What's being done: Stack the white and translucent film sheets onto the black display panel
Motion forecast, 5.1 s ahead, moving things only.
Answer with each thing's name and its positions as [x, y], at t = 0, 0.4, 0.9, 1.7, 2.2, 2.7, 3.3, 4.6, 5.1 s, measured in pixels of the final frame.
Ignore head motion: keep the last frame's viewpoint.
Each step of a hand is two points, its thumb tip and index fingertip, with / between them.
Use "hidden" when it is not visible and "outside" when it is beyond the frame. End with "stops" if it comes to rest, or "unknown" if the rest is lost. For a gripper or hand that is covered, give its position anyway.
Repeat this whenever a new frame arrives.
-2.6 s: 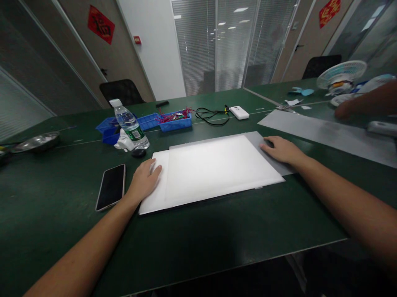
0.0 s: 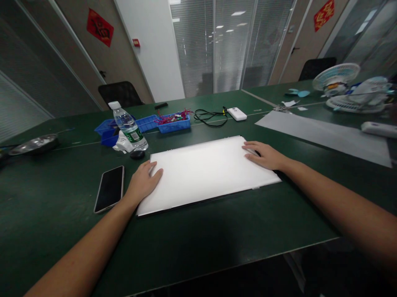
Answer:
translucent film sheet: [323, 134] [323, 134] [323, 134] [324, 149] [265, 123] [224, 165] [221, 165] [212, 169] [209, 170]
right hand: [246, 156]/[240, 149] [255, 144]/[253, 137] [279, 140]/[289, 138] [280, 139]/[281, 141] [268, 135]/[267, 131] [238, 172]/[233, 172] [256, 144]/[256, 138] [251, 147]/[251, 140] [254, 146]/[250, 139]

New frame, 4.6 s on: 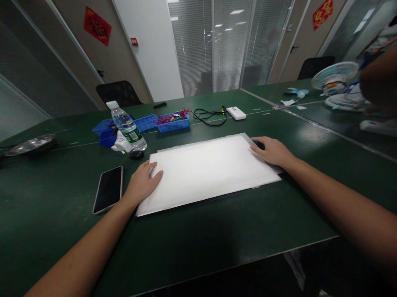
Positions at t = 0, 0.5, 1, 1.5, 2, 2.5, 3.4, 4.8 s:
translucent film sheet: [211, 168] [208, 169] [207, 170] [206, 170] [205, 171] [205, 172] [203, 171] [205, 166]
right hand: [251, 146]/[250, 140] [254, 145]/[250, 139] [252, 145]/[247, 140] [253, 147]/[247, 141] [252, 147]/[246, 142] [251, 146]/[246, 144] [234, 203]/[213, 175] [266, 131]/[257, 133]

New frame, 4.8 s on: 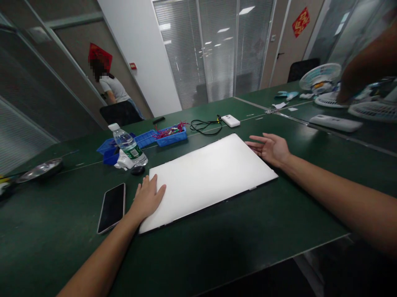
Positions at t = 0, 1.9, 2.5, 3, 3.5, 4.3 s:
translucent film sheet: [205, 177] [205, 177] [200, 168] [259, 162] [264, 147] [270, 130]
white film sheet: [205, 177] [205, 177] [200, 167] [259, 162] [264, 147] [269, 130]
black display panel: hidden [206, 199] [204, 186] [258, 177] [267, 159] [275, 140]
left hand: [163, 185]/[154, 177] [184, 203]/[183, 209] [182, 211]/[189, 211] [182, 200]/[188, 199] [182, 197]/[188, 194] [181, 196]/[186, 193]
right hand: [258, 136]/[250, 138] [255, 138]/[252, 137] [225, 180]/[213, 182] [295, 178]/[277, 172] unknown

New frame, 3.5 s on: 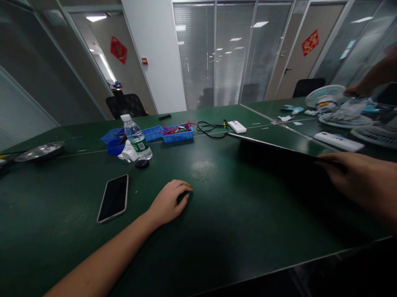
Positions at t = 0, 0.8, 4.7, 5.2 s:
translucent film sheet: [272, 156] [278, 140] hidden hidden
white film sheet: [272, 156] [278, 140] hidden [292, 168]
black display panel: [276, 168] [284, 151] hidden [201, 209]
left hand: [187, 195]/[193, 192] [186, 194]/[191, 191] [173, 182]/[177, 180] [149, 170]/[154, 171]

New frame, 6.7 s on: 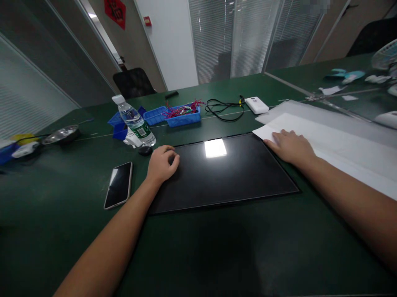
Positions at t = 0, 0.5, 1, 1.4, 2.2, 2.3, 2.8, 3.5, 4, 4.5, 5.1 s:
translucent film sheet: hidden hidden hidden hidden hidden hidden hidden hidden hidden [313, 144] [231, 162]
white film sheet: [332, 153] [325, 152] [325, 152] [325, 152] [325, 152] [325, 152] [318, 152] [297, 138] [310, 142] [325, 152] [318, 169]
left hand: [178, 156]/[177, 158] [168, 166]/[162, 179] [163, 158]/[159, 169] [160, 159]/[154, 172] [166, 163]/[158, 176] [167, 165]/[159, 177] [171, 166]/[164, 176] [169, 178]/[158, 188] [169, 179]/[158, 189] [171, 178]/[160, 188] [163, 171]/[160, 177]
right hand: [264, 140]/[273, 140] [280, 142]/[278, 135] [277, 144]/[294, 134] [276, 147]/[292, 140] [277, 149]/[290, 142] [277, 148]/[288, 143] [276, 148]/[290, 141] [274, 149]/[278, 144] [272, 149]/[284, 144] [274, 146]/[283, 150] [225, 186]/[219, 179]

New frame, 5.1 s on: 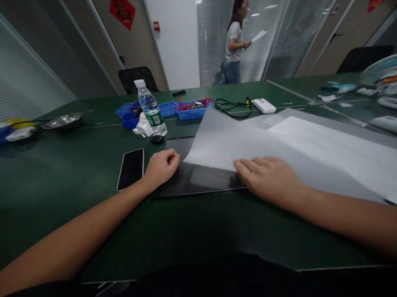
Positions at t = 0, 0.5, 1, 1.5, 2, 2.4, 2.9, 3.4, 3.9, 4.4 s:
translucent film sheet: [251, 148] [233, 162] [224, 162] [228, 162] [227, 163] [225, 161] [225, 161] [224, 161] stops
left hand: [179, 157]/[175, 164] [190, 169]/[186, 152] [180, 161]/[183, 150] [179, 161]/[181, 151] [180, 169]/[185, 160] [180, 167]/[185, 161] [179, 168]/[185, 160] [180, 171]/[185, 161] [181, 172]/[186, 162] [182, 174]/[185, 162]
right hand: [245, 170]/[236, 166] [224, 201]/[213, 184] [285, 145]/[299, 137] [260, 149]/[260, 146] [265, 153]/[258, 145] [267, 148]/[267, 139] [271, 145]/[280, 142] [274, 145]/[281, 137] [276, 152]/[279, 140] [272, 160]/[278, 141]

